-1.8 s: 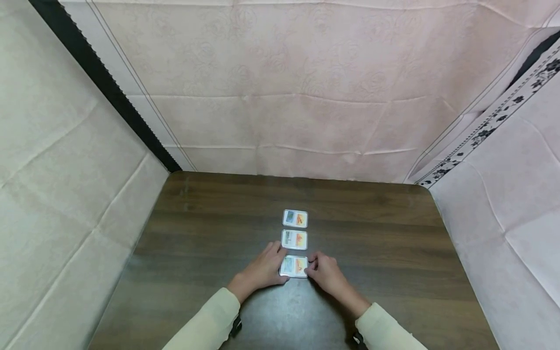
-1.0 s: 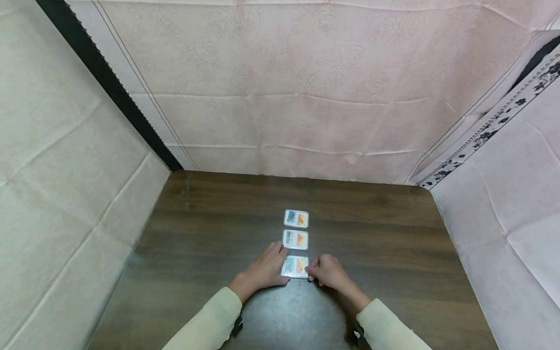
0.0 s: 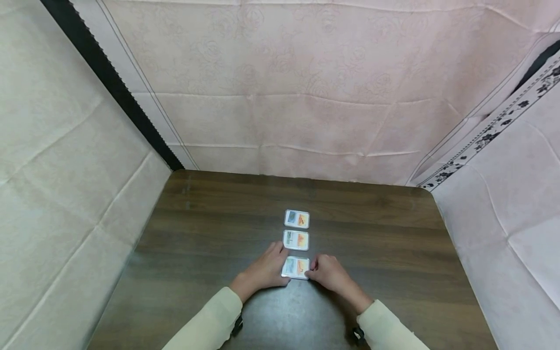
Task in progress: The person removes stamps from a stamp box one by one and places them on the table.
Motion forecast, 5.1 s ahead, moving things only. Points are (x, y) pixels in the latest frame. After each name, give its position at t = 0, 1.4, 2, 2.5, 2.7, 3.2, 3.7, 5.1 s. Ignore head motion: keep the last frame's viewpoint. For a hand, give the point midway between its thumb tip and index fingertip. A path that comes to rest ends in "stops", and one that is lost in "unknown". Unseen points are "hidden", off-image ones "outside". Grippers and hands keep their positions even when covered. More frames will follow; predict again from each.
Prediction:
clear plastic box lid: (296, 267) (297, 267) (299, 266) (298, 266) (298, 267) (298, 267) (300, 265) (349, 259)
right hand: (307, 274) (307, 271) (301, 264) (299, 266) (299, 267) (299, 267) (300, 266) (350, 260)

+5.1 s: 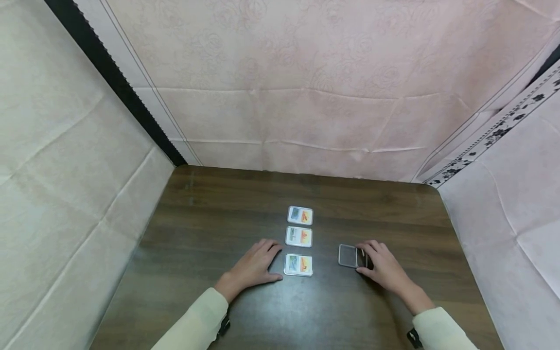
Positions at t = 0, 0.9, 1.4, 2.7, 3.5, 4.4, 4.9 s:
clear plastic box lid: (353, 257) (366, 264) stops
right hand: (354, 258) (368, 266) (364, 262) (312, 263) (304, 262) stops

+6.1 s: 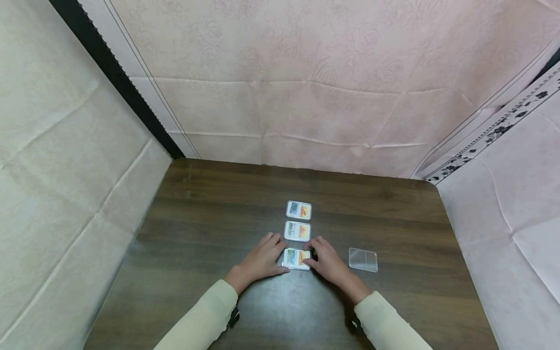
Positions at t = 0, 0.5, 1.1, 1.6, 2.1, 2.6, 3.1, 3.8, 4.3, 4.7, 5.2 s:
orange and yellow stamp: (304, 258) (305, 257) (305, 257) (304, 259) (315, 258) (334, 256) (340, 260) stops
right hand: (302, 256) (300, 257) (300, 257) (303, 254) (314, 251) (331, 250) (335, 254) (327, 254) (307, 255) (296, 257) (292, 258)

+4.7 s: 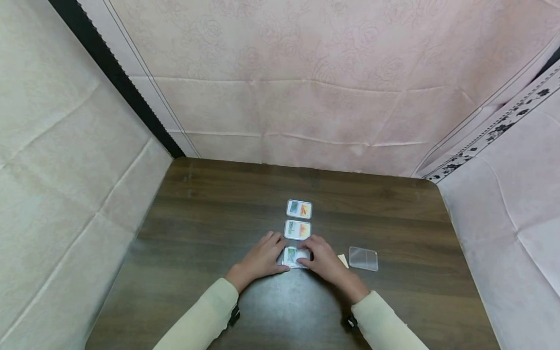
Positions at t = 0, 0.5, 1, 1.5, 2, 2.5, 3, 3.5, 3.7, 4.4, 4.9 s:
blue-green stamp: (291, 256) (291, 256) (291, 256) (291, 256) (291, 255) (292, 255) (292, 255) (292, 254) (293, 254) (309, 254) (321, 258)
right hand: (296, 256) (293, 257) (292, 256) (293, 256) (292, 256) (292, 256) (293, 256) (294, 251) (294, 249) (311, 249) (321, 251)

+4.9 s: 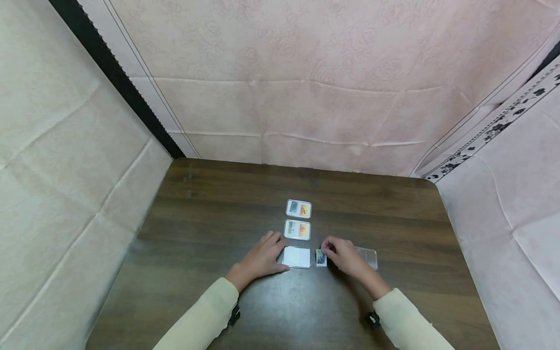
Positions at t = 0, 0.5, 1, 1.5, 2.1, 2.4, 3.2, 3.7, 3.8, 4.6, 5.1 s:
left hand: (287, 255) (287, 256) (287, 256) (287, 256) (287, 253) (287, 242) (289, 230) stops
right hand: (320, 250) (320, 254) (321, 255) (320, 252) (315, 242) (311, 237) (308, 235) (304, 230) stops

